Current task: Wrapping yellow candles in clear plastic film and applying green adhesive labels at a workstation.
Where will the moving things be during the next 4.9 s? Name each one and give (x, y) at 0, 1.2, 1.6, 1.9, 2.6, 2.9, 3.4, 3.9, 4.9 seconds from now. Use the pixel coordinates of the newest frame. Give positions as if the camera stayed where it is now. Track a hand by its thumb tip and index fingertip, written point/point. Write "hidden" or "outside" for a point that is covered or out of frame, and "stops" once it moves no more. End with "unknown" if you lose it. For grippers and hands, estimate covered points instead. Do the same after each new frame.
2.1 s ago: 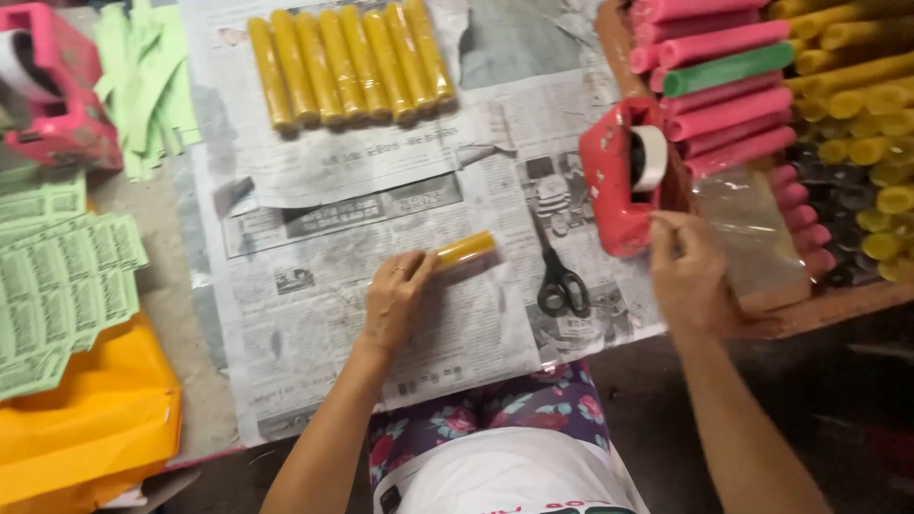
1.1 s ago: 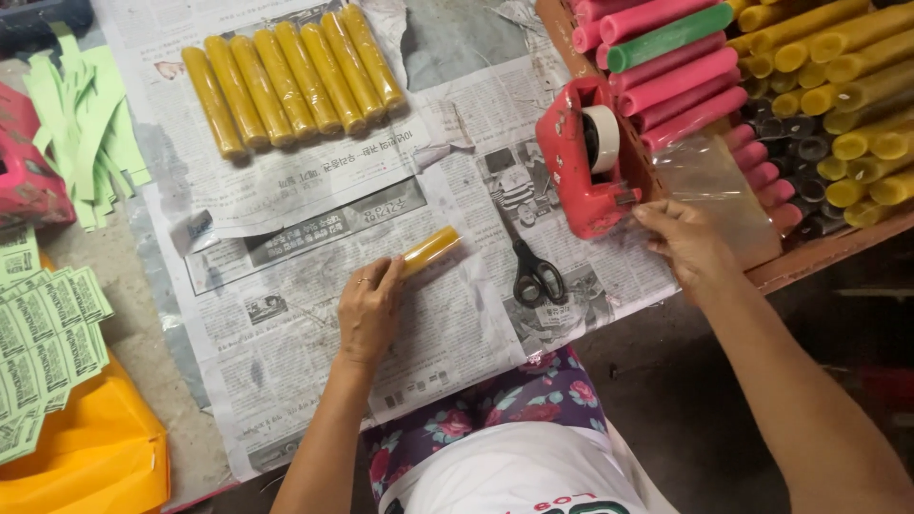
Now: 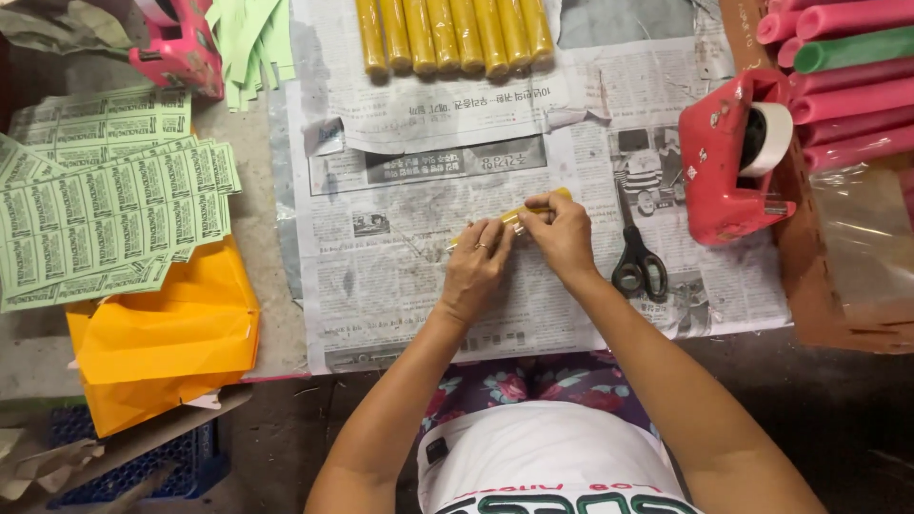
yellow candle wrapped in clear film: (510, 221) (512, 215) (518, 220) (528, 202) (532, 182) (533, 179) (531, 182) (534, 173) (559, 205)
left hand: (501, 246)/(513, 229) (510, 220)/(526, 197) (528, 223)/(526, 200) (543, 211)/(542, 174) (550, 192)/(523, 162) (554, 181)/(528, 141) (542, 179)/(533, 138) (560, 170)/(531, 121) (571, 224)/(544, 146)
right hand: (523, 215)/(527, 203) (550, 245)/(557, 200) (716, 251)/(724, 223) (775, 197)/(795, 170) (760, 231)/(798, 209) (709, 251)/(732, 244) (601, 145)/(600, 101) (580, 128)/(580, 91) (543, 169)/(558, 100)

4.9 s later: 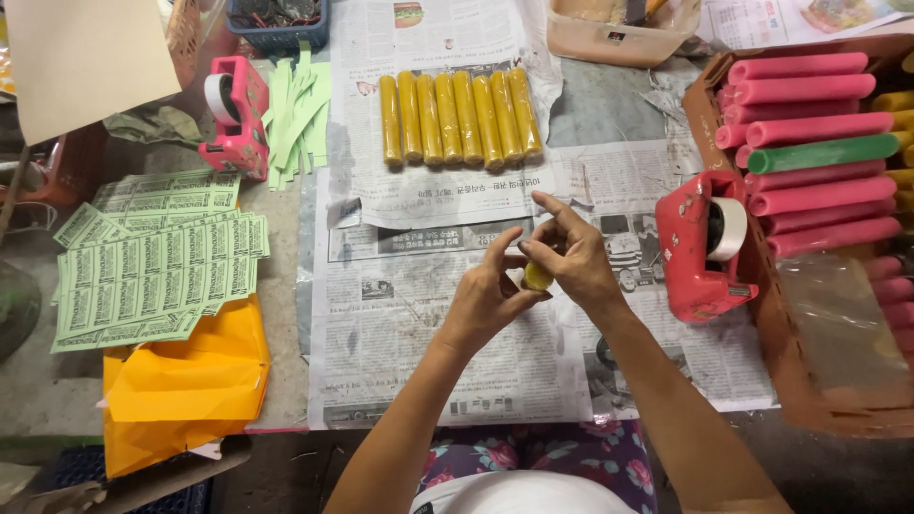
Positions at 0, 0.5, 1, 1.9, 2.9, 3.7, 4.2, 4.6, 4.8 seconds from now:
yellow candle wrapped in clear film: (536, 278) (518, 274) (513, 265) (514, 261) (517, 257) (531, 274) (547, 251) (516, 271) (518, 263)
left hand: (546, 296)/(521, 229) (534, 289)/(525, 254) (536, 274)/(512, 249) (535, 265)/(509, 228) (541, 247)/(531, 223) (548, 293)/(534, 230) (520, 330)/(537, 311) (519, 297)/(486, 248) (550, 286)/(502, 229)
right hand: (522, 247)/(534, 193) (556, 257)/(553, 236) (739, 271)/(766, 244) (707, 338)/(748, 324) (534, 233)/(556, 187) (531, 240)/(521, 209) (548, 259)/(534, 242) (503, 285)/(515, 263) (506, 277)/(518, 259)

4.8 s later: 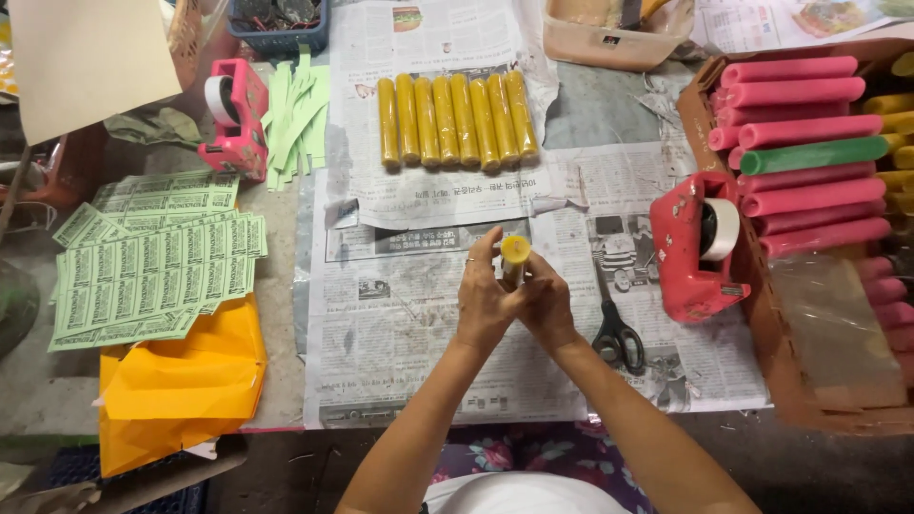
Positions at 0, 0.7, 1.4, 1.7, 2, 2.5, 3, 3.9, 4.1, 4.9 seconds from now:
yellow candle wrapped in clear film: (514, 263) (513, 256) (510, 263) (511, 263) (515, 261) (511, 259) (502, 249) (524, 256) (528, 266) (509, 262)
left hand: (546, 285)/(498, 228) (538, 279)/(497, 215) (525, 269)/(510, 233) (525, 270)/(510, 236) (528, 265)/(512, 232) (531, 261)/(513, 229) (523, 252)/(509, 205) (540, 268)/(532, 228) (540, 281)/(516, 225) (520, 270)/(506, 239)
right hand: (503, 277)/(514, 258) (490, 274)/(510, 265) (743, 274)/(771, 251) (741, 278)/(773, 246) (725, 316)/(752, 299) (648, 309)/(672, 273) (536, 221)/(541, 183) (524, 236)/(553, 173) (521, 235)/(536, 186) (758, 279)/(793, 251)

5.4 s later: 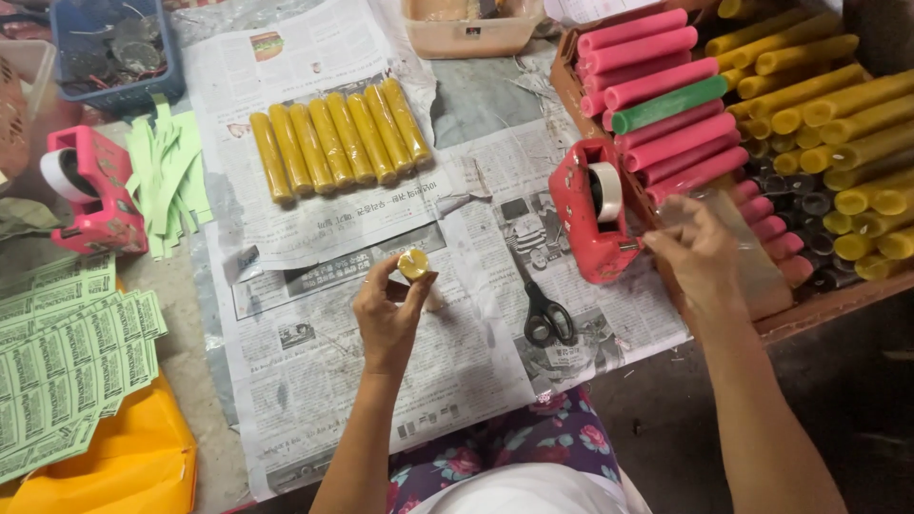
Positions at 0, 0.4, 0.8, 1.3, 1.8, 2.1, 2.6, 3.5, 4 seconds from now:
yellow candle wrapped in clear film: (420, 274) (420, 272) (424, 271) (418, 269) (431, 266) (439, 277) (439, 291) (294, 143) (296, 147)
left hand: (433, 274)/(406, 256) (435, 263)/(405, 255) (445, 266)/(414, 235) (454, 268)/(421, 229) (451, 267)/(440, 238) (456, 287)/(435, 248) (456, 310)/(429, 256) (316, 165)/(301, 170) (410, 278)/(394, 251)
right hand: (650, 242)/(672, 198) (604, 291)/(621, 274) (544, 293)/(561, 249) (445, 236)/(442, 199) (429, 252)/(443, 195) (425, 249)/(416, 216) (438, 262)/(438, 238) (474, 306)/(468, 279) (474, 311)/(464, 289)

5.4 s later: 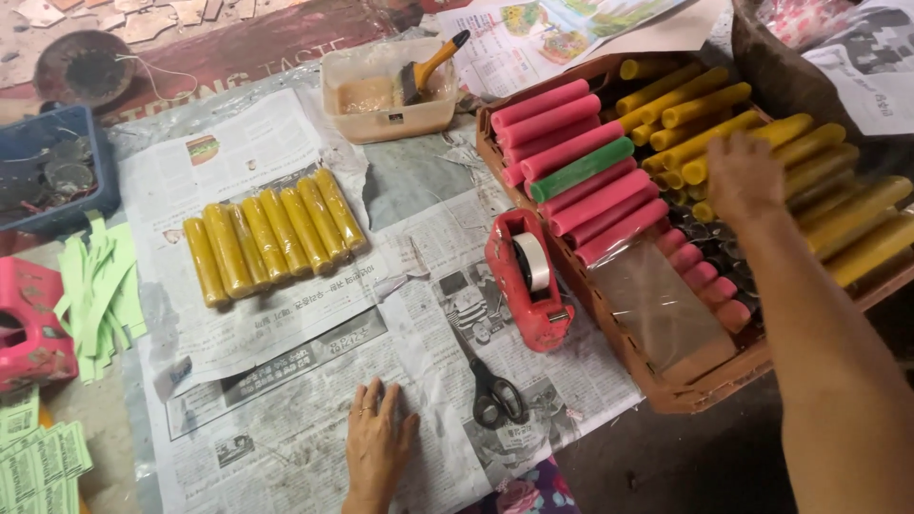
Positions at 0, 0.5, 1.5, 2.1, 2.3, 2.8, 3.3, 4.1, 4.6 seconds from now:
yellow candle: (748, 148) (548, 352) (374, 409) (375, 410) (377, 409) (378, 410) (376, 411) (364, 411) (364, 411)
clear plastic film sheet: hidden hidden (646, 297) (647, 299) (647, 299) (653, 301) (652, 299) (398, 368) (367, 398)
left hand: (412, 417)/(393, 384) (480, 424)/(439, 364) (370, 446)/(347, 402) (369, 446)/(345, 404) (371, 447)/(347, 405) (370, 449)/(346, 407) (369, 448)/(346, 408) (320, 396)/(360, 366) (315, 415)/(288, 393)
right hand: (720, 175)/(721, 144) (630, 321)/(618, 296) (673, 289)/(694, 286) (657, 289)/(674, 289) (646, 306)/(672, 282) (663, 331)/(656, 308) (654, 306)/(649, 309) (416, 352)/(397, 363) (378, 407)/(398, 339)

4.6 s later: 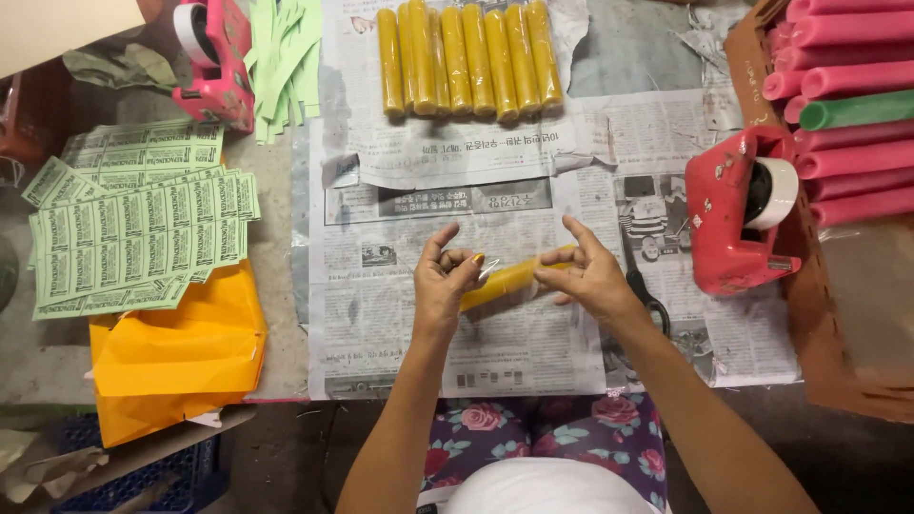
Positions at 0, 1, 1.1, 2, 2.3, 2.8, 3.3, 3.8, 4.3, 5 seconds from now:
yellow candle: (511, 277) (660, 280) (666, 272) (625, 280) (578, 253) (490, 268) (489, 271) (499, 269) (492, 280) (490, 272)
clear plastic film sheet: (517, 264) (475, 286) (478, 284) (489, 267) (494, 274) (491, 286) (491, 289) (498, 287) (494, 290) (492, 275)
left hand: (480, 257)/(453, 227) (476, 308)/(464, 284) (508, 332)/(488, 282) (484, 278)/(477, 255) (486, 286)/(491, 282) (487, 287)/(489, 300) (484, 291)/(489, 300) (488, 300)/(491, 309) (487, 297)/(492, 302) (490, 278)/(491, 289)
right hand: (539, 276)/(571, 220) (684, 314)/(690, 264) (681, 324)/(689, 271) (626, 329)/(631, 288) (596, 295)/(597, 252) (527, 283)/(513, 254) (517, 285)/(505, 257) (523, 281)/(510, 257) (516, 289)/(504, 267) (518, 277)/(506, 263)

